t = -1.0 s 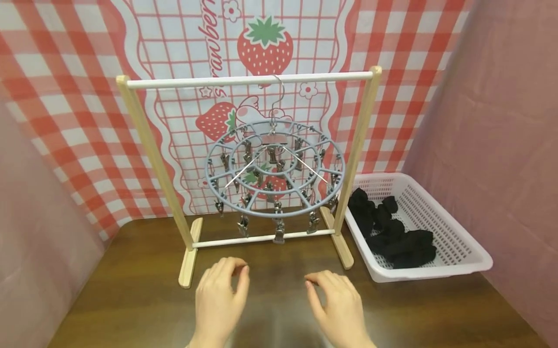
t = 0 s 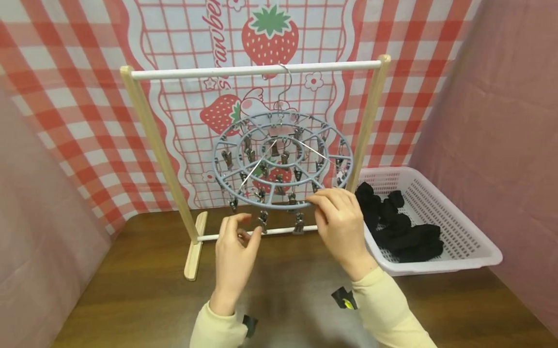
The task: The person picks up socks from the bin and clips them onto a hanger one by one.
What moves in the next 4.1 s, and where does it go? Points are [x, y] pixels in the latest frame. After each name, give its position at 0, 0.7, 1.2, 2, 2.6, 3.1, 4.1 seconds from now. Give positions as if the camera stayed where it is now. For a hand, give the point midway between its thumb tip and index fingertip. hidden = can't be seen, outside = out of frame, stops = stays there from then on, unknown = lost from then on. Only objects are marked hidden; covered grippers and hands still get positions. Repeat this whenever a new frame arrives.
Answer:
black sock: [391, 205] [391, 205] [391, 205] [391, 205] [391, 199] [389, 202] [404, 222]
left hand: [260, 222] [265, 215] [264, 220] [286, 237] stops
right hand: [319, 198] [339, 189] [340, 193] [393, 195] [387, 215] [393, 205] [402, 221]

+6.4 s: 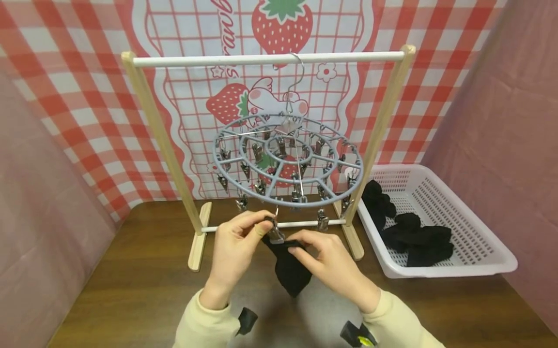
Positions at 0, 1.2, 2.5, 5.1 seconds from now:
black sock: [290, 266] [301, 267] [247, 233] [247, 233]
black sock: [426, 237] [426, 237] [426, 237] [412, 234]
left hand: [279, 219] [283, 224] [303, 225] [297, 233]
right hand: [292, 245] [297, 241] [332, 205] [431, 226]

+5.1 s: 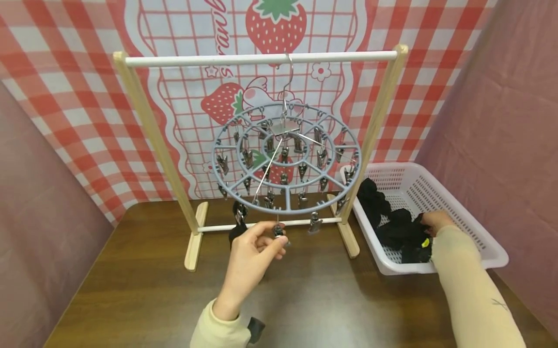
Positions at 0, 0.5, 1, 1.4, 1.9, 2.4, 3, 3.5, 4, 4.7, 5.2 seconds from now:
black sock: [407, 231] [406, 223] [401, 215] [400, 210] [379, 229] [337, 264] [313, 279] [307, 270] [305, 266] [305, 269] [291, 260]
left hand: [292, 232] [291, 232] [291, 233] [290, 234] [295, 232] [295, 230] [292, 229] [287, 226] [287, 225] [290, 226] [280, 226]
right hand: [426, 223] [428, 201] [417, 184] [415, 175] [383, 190] [330, 243] [308, 247] [308, 239] [304, 240] [306, 235] [324, 225]

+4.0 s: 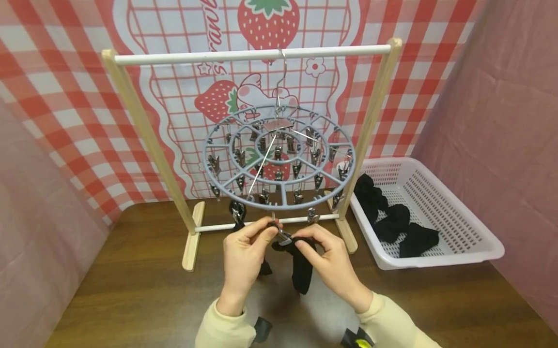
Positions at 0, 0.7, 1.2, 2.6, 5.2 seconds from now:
black sock: [301, 264] [301, 267] [287, 258] [235, 227] [235, 227]
black sock: [418, 240] [418, 240] [418, 240] [418, 240] [405, 224]
left hand: [283, 223] [287, 224] [276, 225] [282, 222] [277, 233]
right hand: [300, 238] [302, 233] [320, 223] [323, 199] [420, 205]

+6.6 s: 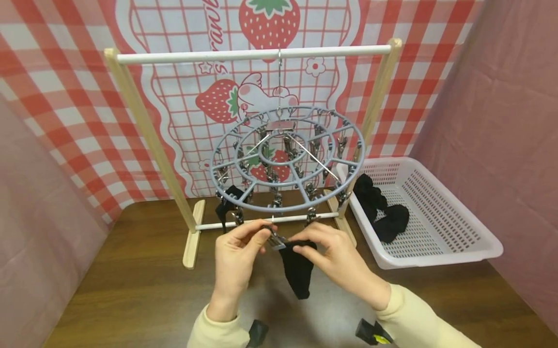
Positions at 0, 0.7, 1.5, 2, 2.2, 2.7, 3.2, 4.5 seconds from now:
black sock: [298, 267] [313, 271] [277, 256] [261, 234] stops
left hand: [276, 225] [283, 229] [260, 225] [265, 222] [286, 221] [289, 236] [279, 230] [278, 231]
right hand: [296, 244] [295, 237] [340, 185] [333, 187] [333, 192] [326, 198] [348, 183] [401, 214]

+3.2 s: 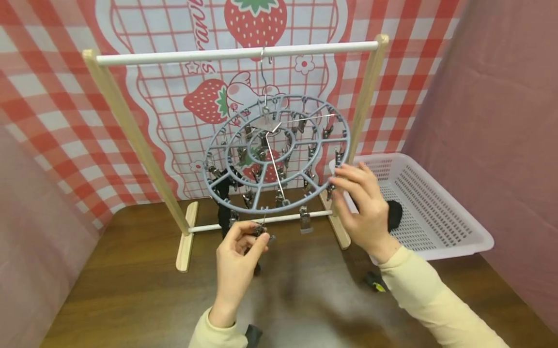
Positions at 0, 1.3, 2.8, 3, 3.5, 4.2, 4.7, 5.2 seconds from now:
black sock: [393, 215] [384, 226] [295, 262] [292, 259] [293, 260] [291, 272] [285, 271] [259, 253]
left hand: [270, 231] [269, 231] [275, 228] [274, 228] [275, 227] [278, 228] [277, 230] [256, 222]
right hand: [337, 181] [394, 211] [299, 246] [297, 243] [295, 240] [295, 237] [292, 237] [338, 172]

